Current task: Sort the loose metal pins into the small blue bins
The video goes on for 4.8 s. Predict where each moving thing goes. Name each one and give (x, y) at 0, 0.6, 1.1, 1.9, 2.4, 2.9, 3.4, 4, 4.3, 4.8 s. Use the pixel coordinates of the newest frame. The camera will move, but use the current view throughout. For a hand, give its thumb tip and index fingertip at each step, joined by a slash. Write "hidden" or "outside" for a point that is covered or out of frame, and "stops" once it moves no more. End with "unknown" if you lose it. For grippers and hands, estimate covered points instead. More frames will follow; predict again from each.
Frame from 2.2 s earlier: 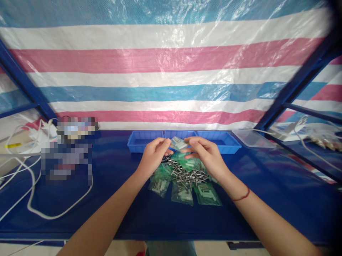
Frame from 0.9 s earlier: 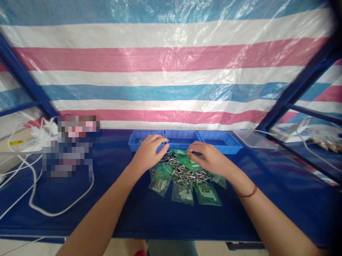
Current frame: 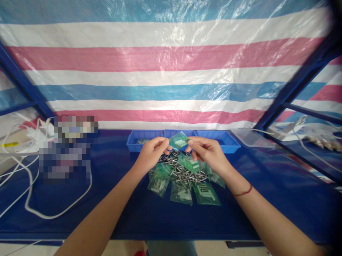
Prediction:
small green bag of pins: (179, 141) (178, 142) (142, 133) (151, 141) (151, 141) (151, 141) (151, 141) (151, 141) (151, 141) hidden
small green bag of pins: (189, 164) (189, 164) (189, 164) (189, 164) (189, 158) (180, 145) (180, 143) (181, 146) (144, 127) (146, 141)
left hand: (169, 140)/(170, 146) (169, 145)/(170, 136) (138, 131)/(139, 125) (151, 139)/(152, 141) (183, 162)/(181, 159) (174, 147)/(172, 154) (173, 146)/(174, 144) (172, 147)/(173, 142) (138, 129)/(140, 126) (139, 134)/(140, 132)
right hand: (189, 143)/(186, 146) (188, 145)/(186, 136) (189, 154)/(190, 158) (197, 175)/(188, 158) (191, 157)/(192, 159) (189, 148)/(191, 152) (191, 142)/(188, 142) (188, 145)/(187, 140) (193, 144)/(192, 148) (192, 160)/(189, 153)

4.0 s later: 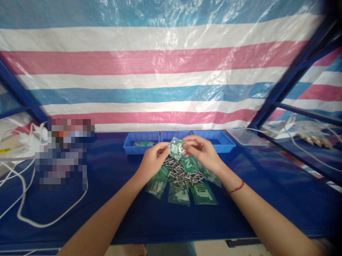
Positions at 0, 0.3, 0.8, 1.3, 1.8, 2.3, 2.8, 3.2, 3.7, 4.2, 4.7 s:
small green bag of pins: (177, 147) (140, 130) (142, 144) (142, 144) (142, 144) (142, 144) (142, 144) hidden hidden hidden hidden
small green bag of pins: (190, 164) (190, 164) (190, 163) (179, 150) (176, 148) (177, 145) (176, 147) (166, 138) (143, 144) stops
left hand: (169, 149)/(170, 143) (134, 132)/(136, 128) (136, 137)/(137, 135) (175, 156)/(174, 148) (172, 152)/(172, 155) (171, 149)/(172, 150) (170, 150)/(168, 142) (158, 143)/(158, 142) (145, 140)/(146, 142) (162, 148)/(164, 149) (173, 158)/(176, 159)
right hand: (184, 146)/(183, 141) (189, 145)/(189, 149) (188, 161)/(186, 154) (185, 150)/(188, 151) (185, 145)/(185, 149) (188, 142)/(184, 142) (184, 147)/(184, 141) (185, 146)/(184, 139) (187, 143)/(185, 140) (199, 155)/(200, 157) (195, 150)/(194, 152)

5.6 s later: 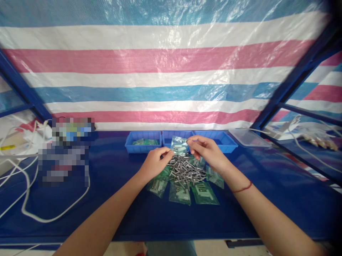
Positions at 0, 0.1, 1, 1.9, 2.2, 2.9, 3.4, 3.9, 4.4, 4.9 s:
small green bag of pins: (180, 146) (179, 144) (178, 146) (178, 148) (177, 147) (177, 147) (152, 142) hidden hidden hidden
small green bag of pins: (158, 186) (158, 186) (158, 186) (158, 186) (158, 186) (158, 186) (158, 186) (158, 186) (148, 184) (148, 184)
left hand: (173, 152)/(173, 160) (171, 151)/(173, 156) (171, 149)/(171, 150) (173, 151)/(174, 145) (174, 152)/(171, 151) (171, 146)/(173, 146) (148, 139)/(149, 139) (161, 146)/(164, 148) stops
right hand: (188, 142)/(187, 144) (188, 142)/(187, 144) (186, 145)/(187, 141) (186, 150)/(181, 149) (186, 149)/(181, 150) (185, 146)/(186, 133) (185, 146)/(188, 135) (159, 203)/(153, 188) (154, 196)/(152, 195) (153, 197)/(156, 198)

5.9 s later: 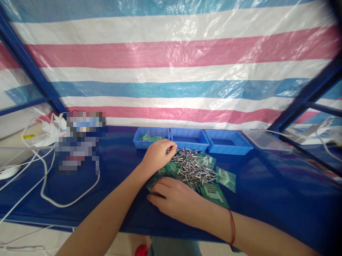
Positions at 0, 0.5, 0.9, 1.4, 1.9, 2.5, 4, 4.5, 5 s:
small green bag of pins: (153, 185) (153, 185) (181, 156) (185, 143) (185, 141) (184, 142) (159, 139) hidden hidden
small green bag of pins: (187, 190) (187, 190) (187, 190) (187, 190) (187, 190) (187, 190) (184, 187) (187, 151) (185, 145)
left hand: (174, 147)/(176, 152) (176, 148)/(176, 152) (181, 148)/(184, 157) (180, 143)/(180, 154) (180, 141)/(180, 143) (178, 145)/(179, 142) (160, 139)/(158, 138) (183, 150)/(182, 150) (179, 145)/(179, 149)
right hand: (155, 202)/(153, 201) (155, 201)/(156, 204) (188, 154)/(184, 152) (195, 142)/(197, 152) (195, 140)/(192, 147) (191, 144)/(191, 138) (185, 199)/(181, 192) (191, 146)/(190, 149) (192, 144)/(191, 147)

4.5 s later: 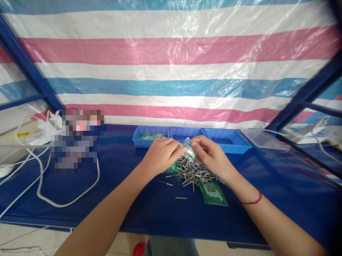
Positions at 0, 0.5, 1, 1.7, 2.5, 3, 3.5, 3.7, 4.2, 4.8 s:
small green bag of pins: (188, 149) (185, 143) (184, 142) (184, 144) (156, 135) hidden hidden hidden hidden hidden
small green bag of pins: (226, 176) (226, 176) (226, 176) (226, 176) (226, 176) (226, 176) (226, 176) (226, 176) (227, 174) (180, 141)
loose metal pin: (166, 183) (166, 183) (166, 183) (166, 183) (166, 183) (146, 179) hidden hidden hidden hidden
left hand: (184, 149)/(182, 149) (179, 144)/(179, 148) (178, 143)/(179, 144) (177, 145)/(178, 140) (149, 129)/(147, 127) (144, 185)/(146, 175) (169, 165)/(171, 166) (178, 156)/(180, 151) (198, 163)/(197, 155) (175, 142)/(177, 145)
right hand: (192, 145)/(191, 148) (193, 143)/(191, 146) (192, 143)/(190, 146) (192, 144)/(189, 139) (209, 185)/(199, 177) outside/(218, 238) (187, 161)/(179, 155) (207, 157)/(207, 160) (224, 170)/(231, 169) (188, 140)/(185, 139)

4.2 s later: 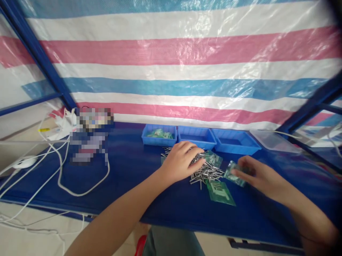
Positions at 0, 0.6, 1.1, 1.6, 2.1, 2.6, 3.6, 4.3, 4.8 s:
small green bag of pins: (235, 174) (190, 140) (190, 142) (191, 140) (189, 137) (156, 123) (163, 134) hidden hidden
small green bag of pins: (213, 159) (213, 159) (213, 159) (213, 159) (213, 159) (213, 159) (214, 157) (197, 146) (191, 144)
left hand: (207, 161)/(205, 154) (184, 141)/(185, 143) (184, 141)/(183, 147) (183, 137)/(184, 139) (179, 136)/(180, 131) (150, 123)/(149, 121) (154, 129)/(158, 127) (193, 150)/(192, 155) (187, 145)/(187, 149)
right hand: (232, 170)/(239, 170) (197, 139)/(193, 138) (198, 140)/(195, 143) (202, 138)/(196, 140) (204, 139)/(201, 136) (216, 148)/(214, 150) (216, 156)/(221, 156) (202, 143)/(201, 142) (198, 145)/(200, 146)

